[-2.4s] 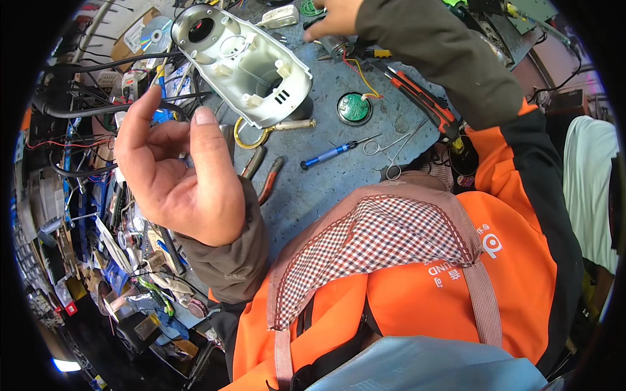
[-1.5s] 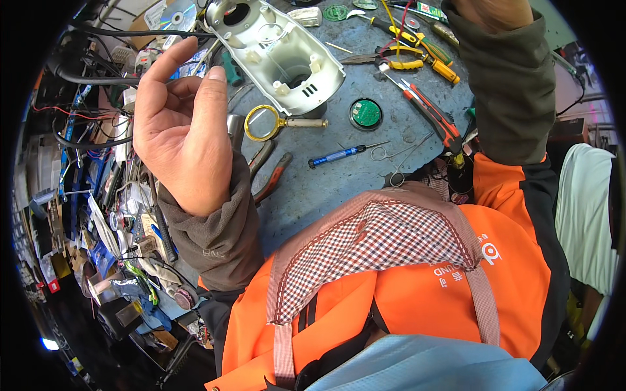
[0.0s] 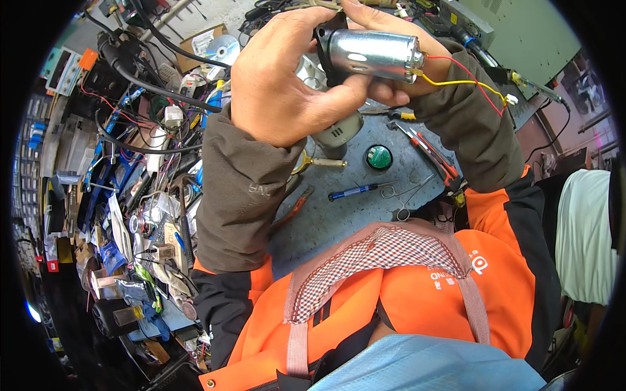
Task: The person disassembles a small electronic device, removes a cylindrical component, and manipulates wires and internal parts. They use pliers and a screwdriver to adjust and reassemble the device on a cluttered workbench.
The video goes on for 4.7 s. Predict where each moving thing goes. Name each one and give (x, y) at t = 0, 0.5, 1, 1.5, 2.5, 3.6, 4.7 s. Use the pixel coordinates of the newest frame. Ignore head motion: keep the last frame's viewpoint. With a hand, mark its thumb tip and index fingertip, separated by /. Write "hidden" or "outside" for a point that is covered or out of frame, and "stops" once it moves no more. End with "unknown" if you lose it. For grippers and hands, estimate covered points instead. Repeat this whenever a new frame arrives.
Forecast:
silver motor with black mount and wires: (370, 54) (347, 23) (367, 25) (329, 32) (266, 71) (305, 44) (306, 80)
left hand: (359, 72)/(344, 13) (348, 49)/(308, 9) (318, 110)/(296, 69) (330, 73)/(300, 21) (235, 66)/(249, 32) (285, 22)/(312, 0) (288, 67)/(305, 46)
right hand: (356, 3)/(336, 58) outside outside/(376, 9) (327, 45)/outside (373, 112)/(363, 100) (366, 104)/(360, 93) (333, 123)/(332, 115)

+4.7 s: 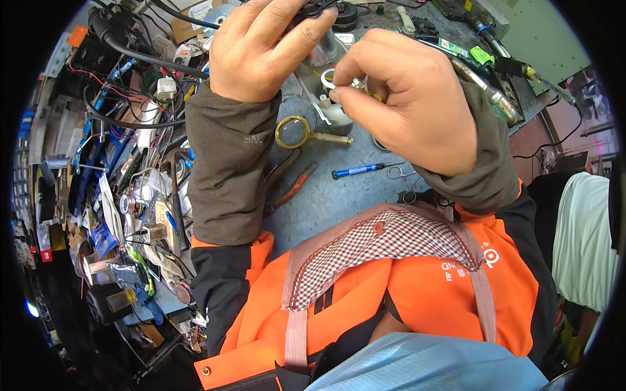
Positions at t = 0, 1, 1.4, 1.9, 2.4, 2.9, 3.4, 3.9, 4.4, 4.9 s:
silver motor with black mount and wires: (323, 44) (334, 43) (327, 47) (323, 50) (340, 65) (326, 55) (333, 63) (352, 65) (345, 54) (354, 61)
gray plastic device housing with white cable: (318, 86) (333, 88) (338, 93) (337, 96) (354, 109) (340, 94) (345, 92) stops
left hand: (302, 30)/(324, 8) (284, 65)/(336, 28) (330, 69)/(339, 45) (328, 69)/(333, 47) (336, 88)/(347, 70) (312, 94)/(333, 85) (302, 95)/(334, 89) (307, 99)/(332, 95) (310, 108)/(329, 99) (329, 135)/(331, 118)
right hand: (351, 93)/(352, 84) (367, 163)/(366, 152) (364, 159)/(365, 155) (350, 164)/(351, 157) (357, 169)/(358, 166) (362, 167)/(360, 160) (379, 185)/(384, 148) (351, 86)/(336, 27) (346, 97)/(337, 56) (352, 93)/(352, 51)

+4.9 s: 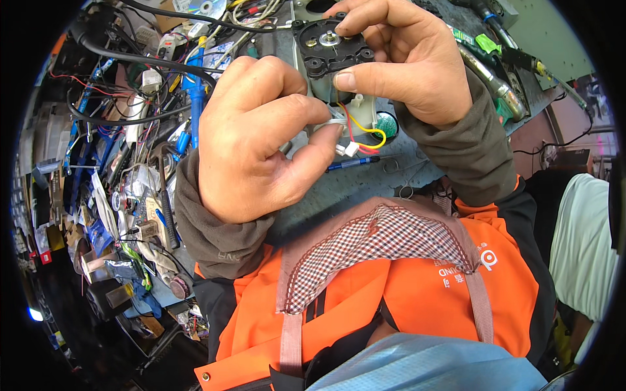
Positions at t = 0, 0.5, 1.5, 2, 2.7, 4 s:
silver motor with black mount and wires: (333, 59) (445, 50) (394, 49) (408, 50) stops
gray plastic device housing with white cable: (335, 88) (346, 79) (296, 75) (309, 83) (341, 107) (360, 115)
steel ring-handled forceps: (406, 173) (406, 173) (406, 173) (404, 181) (470, 267) (412, 160)
left hand: (315, 133)/(317, 116) (318, 154)/(312, 145) (301, 118)/(285, 117) (297, 130)/(287, 139) (328, 150)/(314, 157) (358, 187)/(353, 193)
right hand: (341, 87)/(343, 36) (550, 125)/(498, 19) (407, 27)/(417, 23) (411, 192)/(401, 176) (491, 235)/(512, 104) (395, 166)/(384, 111)

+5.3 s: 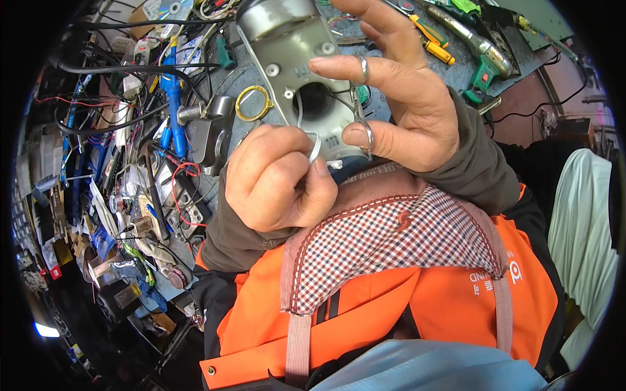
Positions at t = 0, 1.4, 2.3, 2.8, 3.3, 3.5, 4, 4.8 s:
gray plastic device housing with white cable: (301, 73) (307, 78) (295, 75) (290, 72) (288, 75) stops
steel ring-handled forceps: (356, 106) (328, 97) (407, 98) (406, 13) outside (394, 1) outside (456, 52)
black rubber pad: hidden hidden (319, 101) (376, 3) hidden hidden hidden hidden
left hand: (315, 154)/(302, 159) (315, 157)/(305, 160) (309, 146)/(295, 153) (297, 147)/(282, 154) (290, 154)/(275, 154) (290, 153)/(275, 155) (289, 147)/(273, 152) (293, 145)/(268, 140)
right hand: (352, 139)/(321, 77) (344, 145)/(304, 57) (470, 216)/(431, 41) (416, 32)/(395, 10) (397, 6)/outside (408, 5)/outside (441, 14)/outside (509, 104)/(505, 12)

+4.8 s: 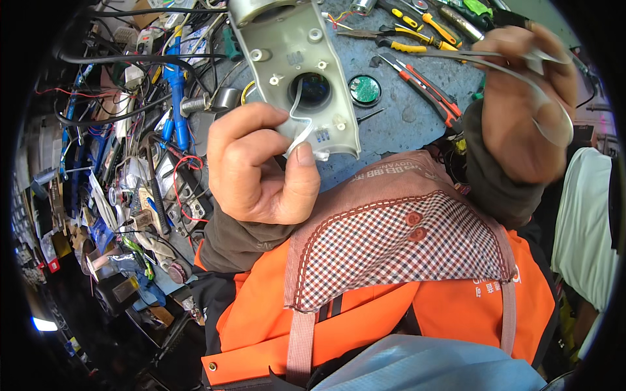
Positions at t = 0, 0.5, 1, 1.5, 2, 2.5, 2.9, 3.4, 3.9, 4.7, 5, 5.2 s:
gray plastic device housing with white cable: (298, 66) (296, 125) (195, 19) hidden (68, 48) hidden hidden hidden (101, 12) (57, 106) hidden hidden
steel ring-handled forceps: (484, 61) (381, 107) (458, 68) hidden outside outside outside (165, 100) (204, 58) hidden hidden hidden
left hand: (305, 143)/(280, 136) (337, 120)/(330, 77) (209, 48)/(207, 4) unknown
right hand: (525, 113)/(527, 22) (389, 132)/(368, 79) (468, 89)/(446, 14) unknown

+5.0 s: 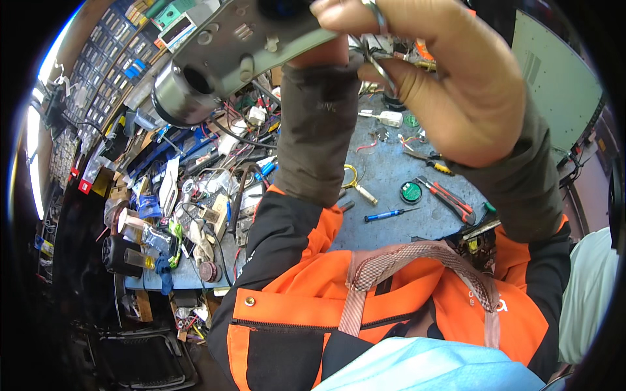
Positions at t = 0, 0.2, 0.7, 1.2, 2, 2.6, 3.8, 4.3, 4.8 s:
gray plastic device housing with white cable: (245, 41) (256, 30) (334, 68) (331, 131) (345, 119) (343, 119) (321, 134) stops
steel ring-handled forceps: (367, 49) (353, 80) (344, 118) (386, 131) (393, 135) (397, 136) (427, 197) stops
left hand: (342, 47)/(322, 24) (342, 48)/(322, 24) (316, 88)/(339, 64) (325, 143)/(346, 136) (342, 139)/(344, 117) (357, 150)/(349, 119) (341, 155)/(323, 130) (335, 152)/(320, 129) (326, 148)/(318, 127)
right hand: (385, 91)/(372, 51) (356, 84)/(329, 64) (342, 133)/(349, 101) (381, 138)/(384, 121) (396, 141)/(396, 124) (391, 152)/(402, 119) (425, 202)/(427, 181) stops

